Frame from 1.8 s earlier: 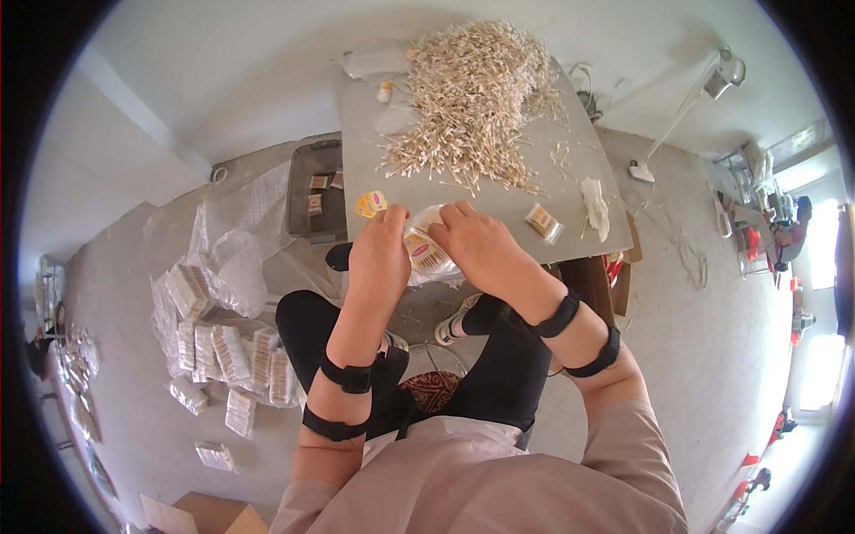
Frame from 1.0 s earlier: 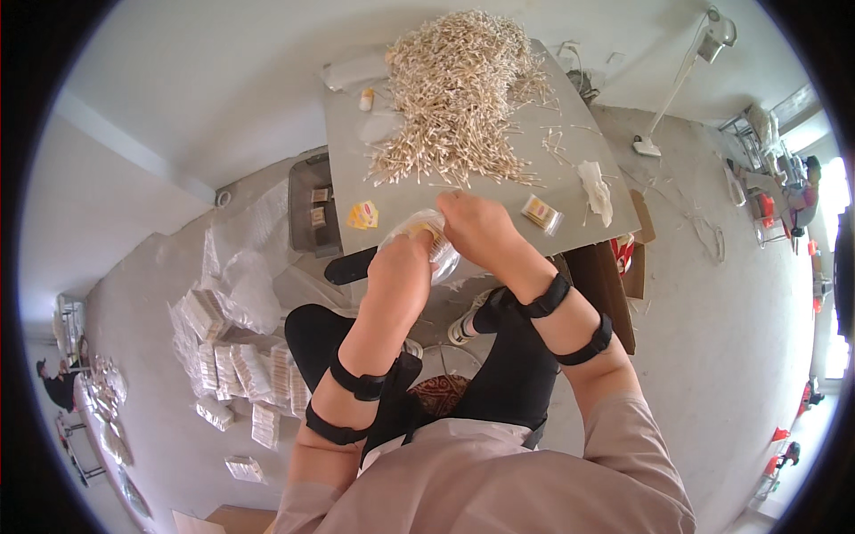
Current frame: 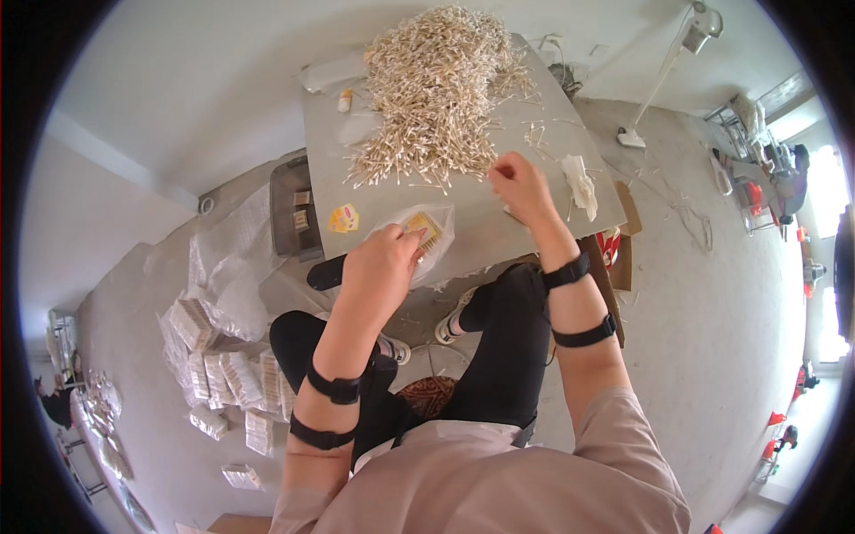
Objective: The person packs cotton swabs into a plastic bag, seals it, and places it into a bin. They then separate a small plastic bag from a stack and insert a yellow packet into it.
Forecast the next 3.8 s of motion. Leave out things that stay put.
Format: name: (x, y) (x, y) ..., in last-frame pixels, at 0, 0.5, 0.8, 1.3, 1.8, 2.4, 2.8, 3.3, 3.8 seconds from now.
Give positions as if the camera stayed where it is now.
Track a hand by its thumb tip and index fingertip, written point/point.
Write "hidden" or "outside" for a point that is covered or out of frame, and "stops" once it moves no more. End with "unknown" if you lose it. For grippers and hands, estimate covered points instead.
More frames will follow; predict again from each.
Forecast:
clear plastic bag of cotton swab packs: (422, 240) (409, 247) (412, 247) (396, 250) (396, 264) (394, 258) (392, 262) (410, 263) (399, 260)
small cotton swab pack with yellow label: (512, 211) (523, 217) (480, 210) (390, 262) (381, 266) (379, 257) (372, 253) (380, 246) (389, 240)
left hand: (417, 258)/(415, 237) (377, 265)/(360, 248) (372, 259)/(362, 251) (376, 261)/(364, 247) (371, 263)/(358, 249) (359, 267)/(345, 239) (355, 261)/(345, 241) (396, 257)/(398, 250) (384, 260)/(381, 251)
right hand: (485, 177)/(493, 174) (525, 227)/(527, 208) (508, 217)/(492, 195) (401, 275)/(391, 254) (394, 275)/(387, 258) (403, 267)/(398, 244) (408, 272)/(408, 261) (424, 266)/(424, 255) (410, 249)/(413, 239)

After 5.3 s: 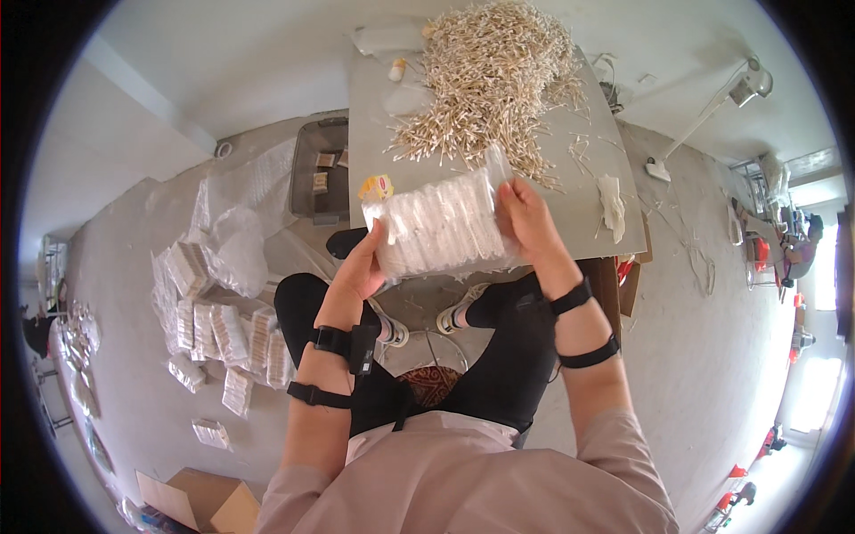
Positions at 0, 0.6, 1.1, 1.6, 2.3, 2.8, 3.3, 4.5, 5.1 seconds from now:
clear plastic bag of cotton swab packs: (441, 224) (448, 253) (432, 224) (427, 227) (431, 226) (432, 230) (418, 233) (429, 227) (431, 225)
left hand: (369, 216)/(398, 218) (387, 244)/(427, 247) (391, 247)/(381, 210) (389, 225)/(366, 211) (421, 228)/(403, 194) unknown
right hand: (500, 185)/(498, 200) (507, 292)/(504, 290) (496, 218)/(496, 216) (481, 215)/(491, 208) (468, 208)/(480, 197) (481, 212)/(487, 204) (481, 221)/(491, 217) (499, 227)/(498, 221) (498, 225)/(498, 221)

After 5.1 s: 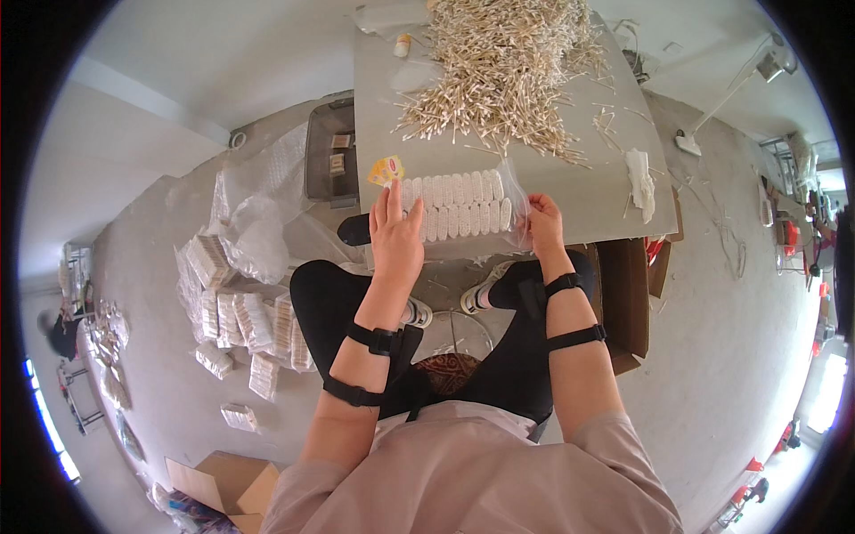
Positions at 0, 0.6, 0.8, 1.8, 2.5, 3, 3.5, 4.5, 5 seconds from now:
left hand: (410, 226)/(417, 205) (424, 226)/(434, 203) (427, 226)/(436, 202) (455, 221)/(467, 198) (467, 220)/(478, 202) (393, 199)/(378, 208) (403, 212)/(388, 216) (414, 220)/(397, 209) (408, 212)/(400, 202)
right hand: (523, 204)/(523, 200) (523, 206)/(523, 201) (522, 202)/(522, 201) (520, 206)/(521, 201) (520, 200)/(518, 201) (505, 215)/(503, 218) (500, 211)/(503, 217) (499, 199)/(501, 181) (502, 191)/(505, 173)

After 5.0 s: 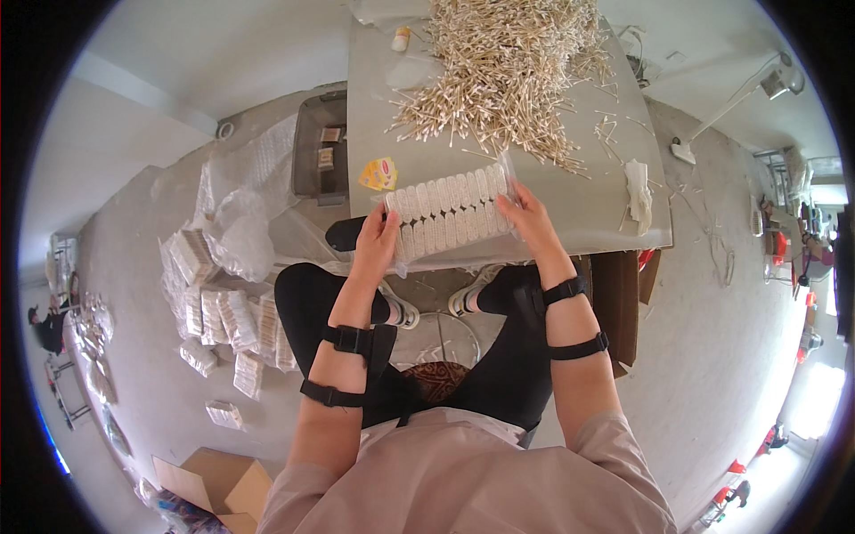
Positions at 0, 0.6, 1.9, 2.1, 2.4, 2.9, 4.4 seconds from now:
left hand: (399, 217)/(391, 205) (400, 213)/(385, 200) (415, 227)/(399, 221) (406, 223)/(390, 216) (411, 210)/(389, 201) (414, 211)/(400, 202) (415, 201)/(410, 171)
right hand: (499, 199)/(502, 179) (515, 178)/(505, 176) (511, 188)/(512, 192) (518, 189)/(518, 196) (521, 187)/(520, 198) (513, 174)/(513, 186) (469, 208)/(472, 199)

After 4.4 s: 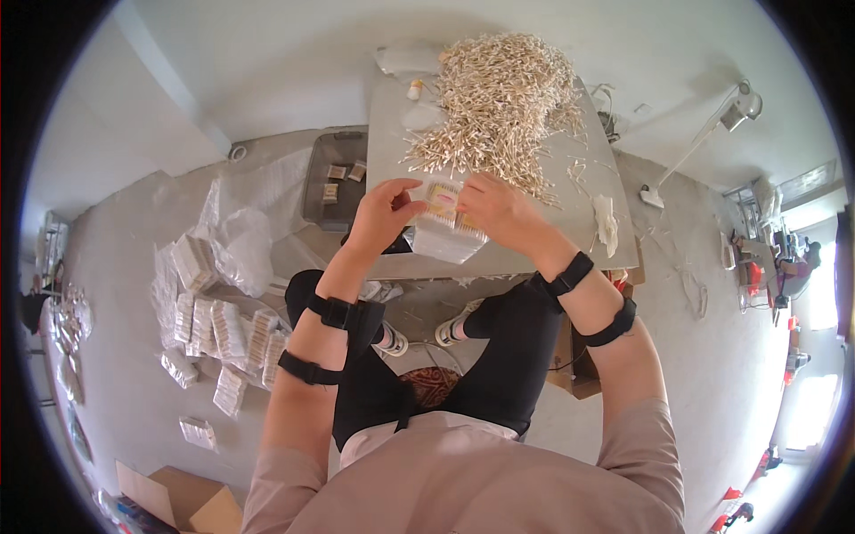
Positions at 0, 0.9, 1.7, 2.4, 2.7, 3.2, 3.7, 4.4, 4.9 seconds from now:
left hand: (424, 209)/(421, 186) (409, 199)/(405, 192) (396, 210)/(389, 205) (408, 210)/(399, 205) (419, 213)/(413, 209) (430, 214)/(427, 209) (446, 215)/(444, 209) (405, 212)/(399, 208) (431, 211)/(431, 208)
right hand: (467, 213)/(470, 206) (496, 224)/(499, 220) (513, 216)/(517, 212) (503, 217)/(507, 213) (494, 216)/(499, 214) (481, 217)/(488, 212) (466, 214)/(471, 210) unknown

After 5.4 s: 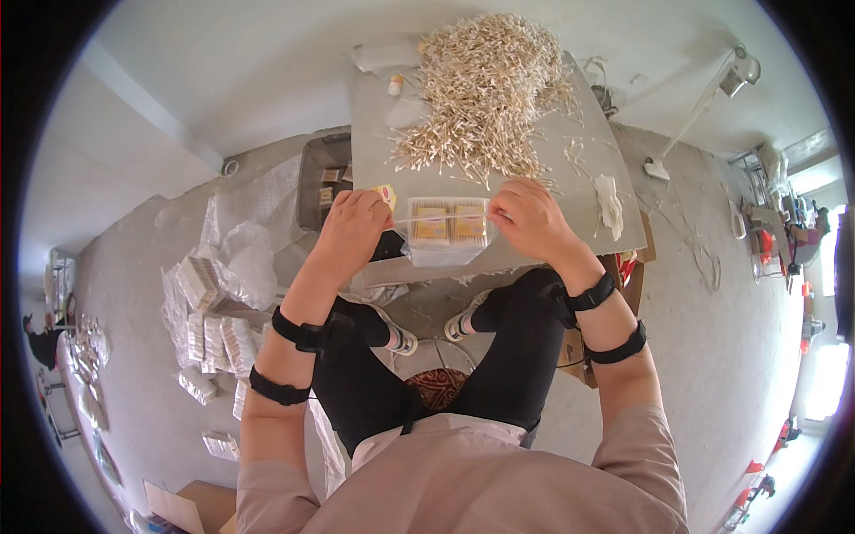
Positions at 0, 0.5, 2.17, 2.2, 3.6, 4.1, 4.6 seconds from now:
left hand: (388, 222)/(384, 217) (376, 228)/(371, 219) (404, 217)/(399, 219) (403, 218)/(398, 220) (455, 233)/(458, 198) (372, 229)/(376, 224) (389, 222)/(415, 217)
right hand: (493, 216)/(501, 213) (515, 217)/(527, 210) (483, 210)/(487, 213) (482, 210)/(485, 213) (455, 244)/(463, 196) (450, 220)/(461, 170) (495, 198)/(487, 209)

